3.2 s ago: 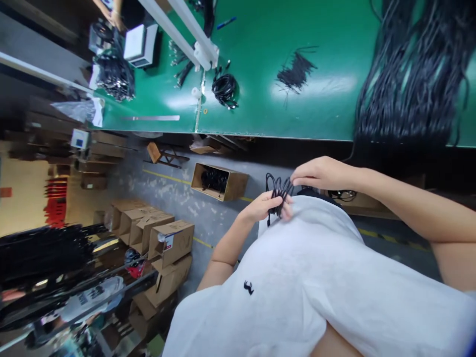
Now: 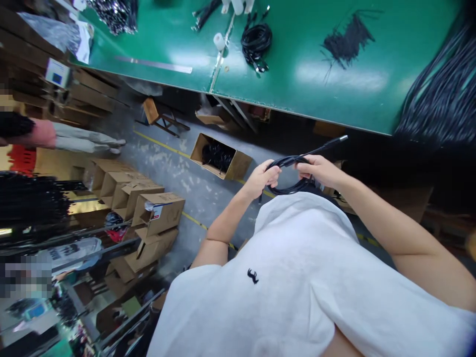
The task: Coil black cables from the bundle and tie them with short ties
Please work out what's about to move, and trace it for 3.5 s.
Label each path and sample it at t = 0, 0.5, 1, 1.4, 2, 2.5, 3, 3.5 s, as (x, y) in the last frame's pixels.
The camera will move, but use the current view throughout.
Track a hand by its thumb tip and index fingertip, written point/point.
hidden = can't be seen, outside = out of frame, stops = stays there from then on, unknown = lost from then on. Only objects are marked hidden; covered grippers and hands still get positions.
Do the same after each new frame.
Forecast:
black cable with plugs: (288, 174) (290, 153) (303, 97) (296, 85) (329, 46) (299, 48) (287, 82) hidden
short black twist tie: hidden hidden hidden hidden (318, 53) (297, 54) hidden hidden
left hand: (282, 164)/(278, 171) (278, 142)/(276, 154) (292, 87)/(290, 106) (286, 78)/(292, 87) (325, 32)/(323, 59) (296, 52)/(300, 57) (305, 49)/(297, 69) (298, 66)/(307, 56)
right hand: (295, 166)/(297, 167) (287, 143)/(291, 143) (324, 69)/(321, 86) (355, 48)/(356, 59) (315, 57)/(315, 64) (302, 52)/(298, 65) (299, 59)/(298, 66) (303, 52)/(304, 61)

